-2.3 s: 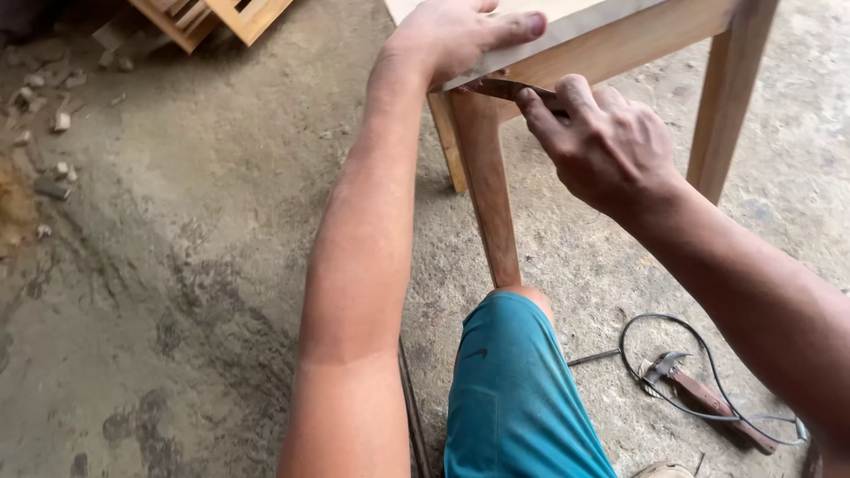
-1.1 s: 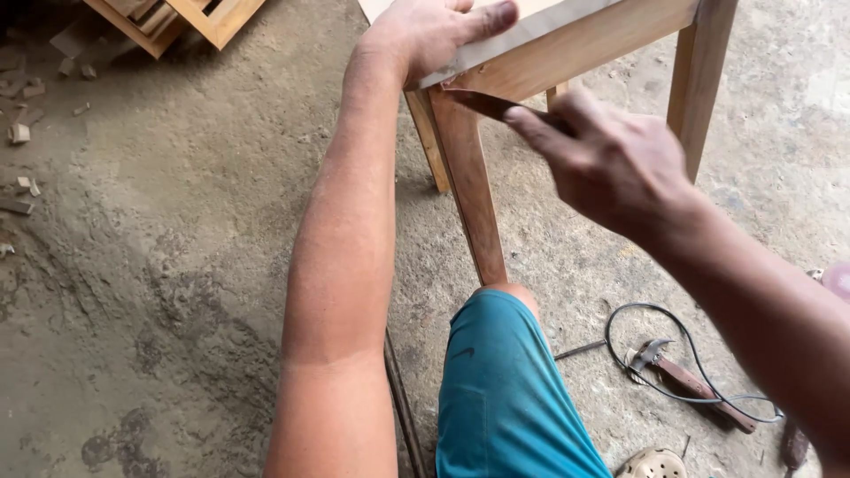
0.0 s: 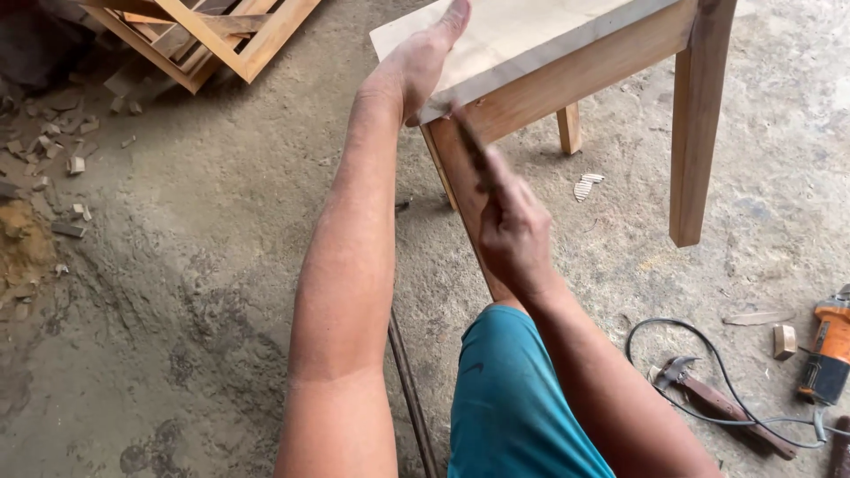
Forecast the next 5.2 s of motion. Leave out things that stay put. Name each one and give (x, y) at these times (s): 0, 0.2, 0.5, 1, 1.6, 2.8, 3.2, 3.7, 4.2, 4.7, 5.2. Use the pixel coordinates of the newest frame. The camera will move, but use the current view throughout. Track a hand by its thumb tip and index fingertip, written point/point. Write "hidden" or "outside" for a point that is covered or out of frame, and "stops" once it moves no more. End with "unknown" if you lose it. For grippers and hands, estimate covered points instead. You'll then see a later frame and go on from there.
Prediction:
wooden chair: (564, 64) (561, 67) (571, 60) (567, 58) (564, 57) (577, 49) (566, 57) (545, 59) (551, 64) (566, 61) (560, 66)
small knife with dark handle: (475, 150) (516, 151) (461, 150) (498, 145) (484, 146) (466, 172) (423, 199) (439, 166) (469, 178) (418, 198) (436, 166)
left hand: (457, 5)/(453, 17) (481, 30)/(465, 19) (498, 37)/(468, 12) (491, 41)/(460, 20) (492, 37)/(457, 19) (512, 26)/(487, 52) (504, 26)/(487, 52) (499, 33)/(483, 56) (498, 30)/(482, 55) (508, 36)/(487, 49) (505, 34)/(483, 52)
right hand: (497, 191)/(491, 143) (515, 202)/(526, 146) (468, 209)/(480, 149) (497, 198)/(510, 141) (477, 190)/(493, 134) (470, 227)/(477, 167) (451, 240)/(435, 190) (442, 211)/(442, 163) (460, 225)/(468, 176) (446, 233)/(444, 177) (441, 206)/(439, 155)

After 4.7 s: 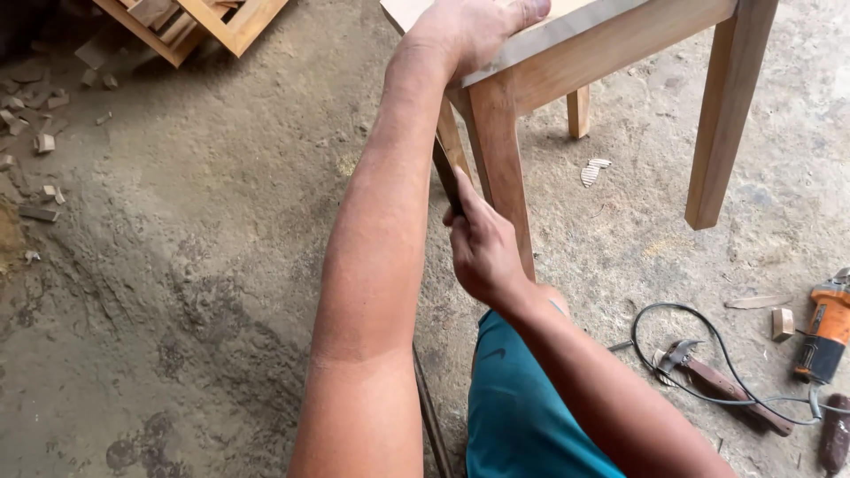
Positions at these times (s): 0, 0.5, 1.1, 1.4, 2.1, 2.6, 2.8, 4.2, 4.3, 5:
wooden chair: (604, 33) (598, 38) (606, 23) (602, 34) (604, 30) (579, 34) (591, 24) (600, 8) (598, 4) outside
small knife with dark handle: (446, 175) (462, 143) (555, 102) (540, 129) (513, 151) (536, 154) (504, 157) (645, 86) (652, 70) (644, 42)
left hand: (549, 3)/(518, 19) (545, 0)/(513, 23) (546, 6)/(520, 28) (538, 7)/(512, 2) (532, 35)/(505, 6) (495, 55)/(463, 36) (507, 26)/(470, 8) (515, 23)/(474, 0) (512, 26)/outside (512, 25)/outside
right hand: (474, 213)/(476, 154) (466, 185)/(466, 131) (537, 164)/(544, 107) (524, 180)/(532, 122) (514, 191)/(523, 137) (517, 197)/(533, 127) (507, 188)/(519, 127) (644, 122)/(643, 98) (651, 104)/(650, 81) (639, 93)/(651, 53)

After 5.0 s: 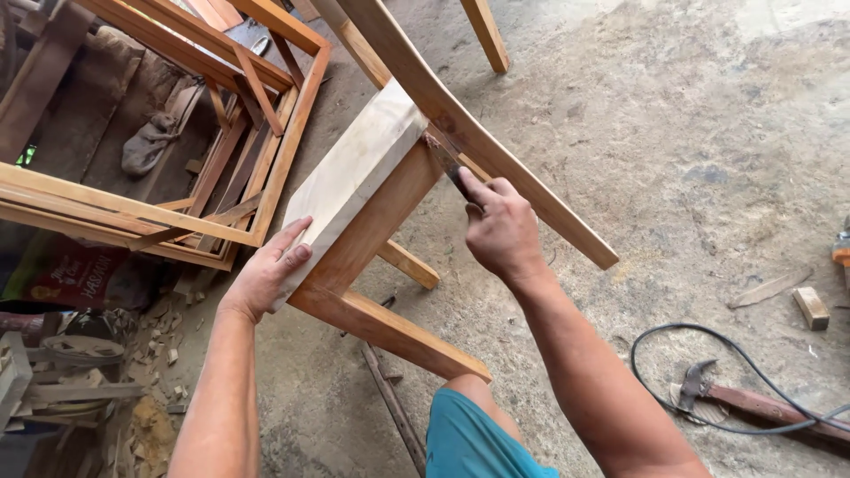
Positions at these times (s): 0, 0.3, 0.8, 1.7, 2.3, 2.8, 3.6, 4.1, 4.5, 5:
small knife with dark handle: (452, 170) (445, 174) (407, 208) (449, 165) (438, 181) (443, 180) (390, 226) (443, 174) (452, 177) (445, 173)
right hand: (475, 205)/(465, 171) (473, 217)/(454, 181) (427, 250)/(407, 205) (460, 215)/(453, 167) (460, 233)/(442, 192) (455, 225)/(451, 179) (399, 263)/(394, 227) (454, 200)/(453, 163) (464, 208)/(460, 169) (451, 203)/(459, 162)

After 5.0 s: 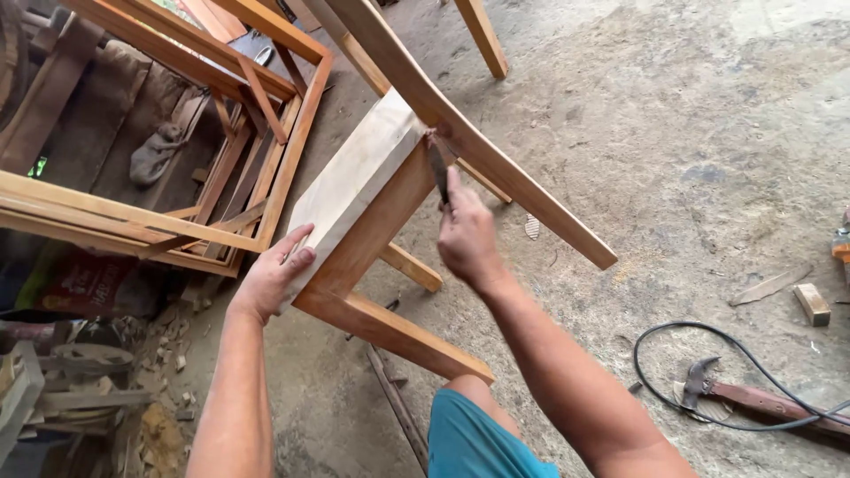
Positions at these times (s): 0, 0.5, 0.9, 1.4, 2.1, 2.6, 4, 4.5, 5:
wooden chair: (385, 170) (390, 162) (395, 157) (386, 168) (373, 189) (364, 191) stops
small knife with dark handle: (440, 173) (435, 195) (451, 169) (417, 194) (364, 221) (385, 221) (390, 201) (404, 176) (408, 179)
right hand: (447, 202)/(452, 161) (435, 213)/(432, 173) (457, 212)/(458, 166) (430, 231)/(423, 185) (395, 205)/(372, 215) (416, 216)/(397, 221) (419, 193)/(397, 198) (423, 175)/(409, 181) (425, 184)/(414, 185)

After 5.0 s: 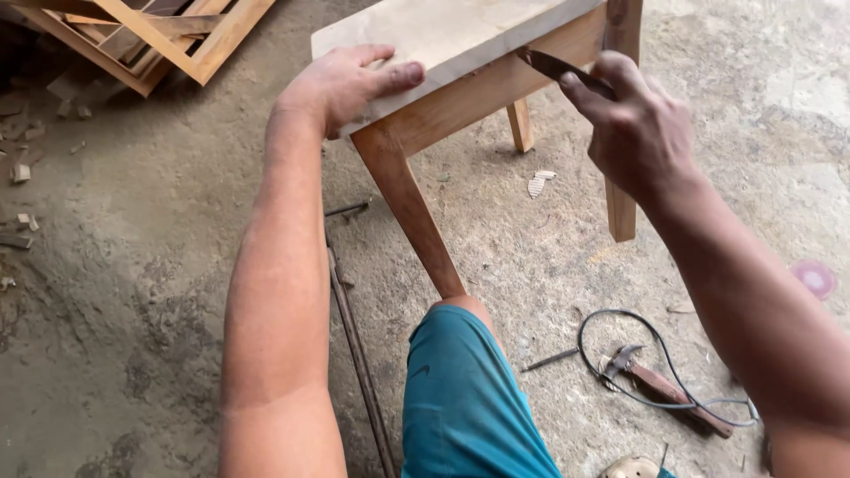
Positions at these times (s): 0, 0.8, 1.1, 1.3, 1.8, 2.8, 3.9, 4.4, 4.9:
wooden chair: (491, 60) (483, 67) (482, 73) (488, 69) (494, 71) (501, 71) (460, 125) (499, 160) (441, 155)
small knife with dark handle: (563, 73) (488, 108) (525, 115) (517, 91) (476, 126) (502, 148) (633, 331) (636, 354) (662, 313)
left hand: (420, 80)/(384, 53) (412, 82)/(379, 57) (415, 79)/(387, 55) (421, 80)/(391, 52) (420, 86)/(389, 62) (421, 71)/(397, 67) (381, 177)/(370, 140) (391, 310)/(386, 274) (304, 288)/(292, 253)
right hand: (584, 88)/(563, 84) (514, 122)/(496, 115) (555, 126)/(532, 122) (536, 103)/(526, 96) (479, 169)/(494, 123) (492, 179)/(504, 139) (601, 363)/(612, 354) (613, 371)/(624, 380) (653, 323)/(654, 337)

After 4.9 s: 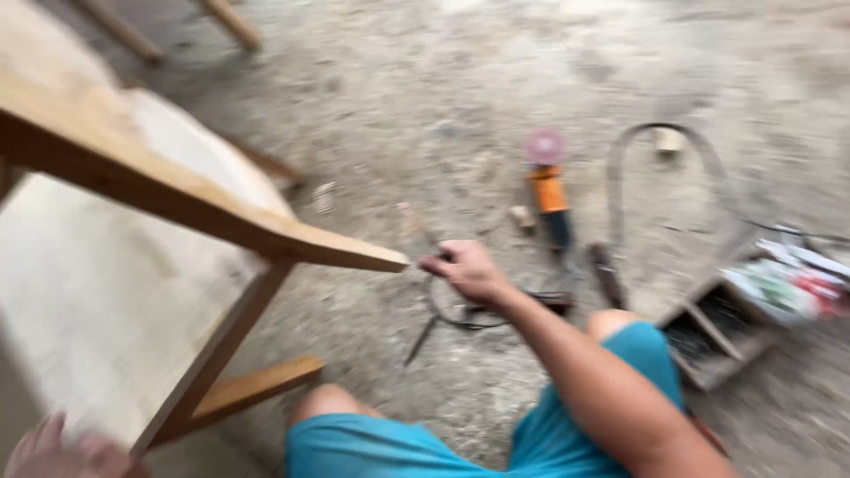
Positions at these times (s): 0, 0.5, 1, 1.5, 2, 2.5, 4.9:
wooden chair: (153, 252) (246, 239) (216, 273) (293, 221) (192, 261) (196, 270) (315, 265)
small knife with dark handle: (428, 246) (408, 214) (420, 200) (463, 199) (419, 188) (383, 221) (599, 414)
left hand: (95, 446)/(67, 426) (206, 332)/(164, 311) (317, 242)/(247, 218) (354, 341)/(342, 326) (126, 406)/(103, 367) (79, 456)/(68, 388) (346, 421)/(336, 387)
right hand: (421, 261)/(438, 266) (398, 241)/(404, 245) (404, 224)/(408, 228) (449, 202)/(438, 203) (394, 199)/(390, 201) (356, 235)/(347, 217) (596, 431)/(605, 411)

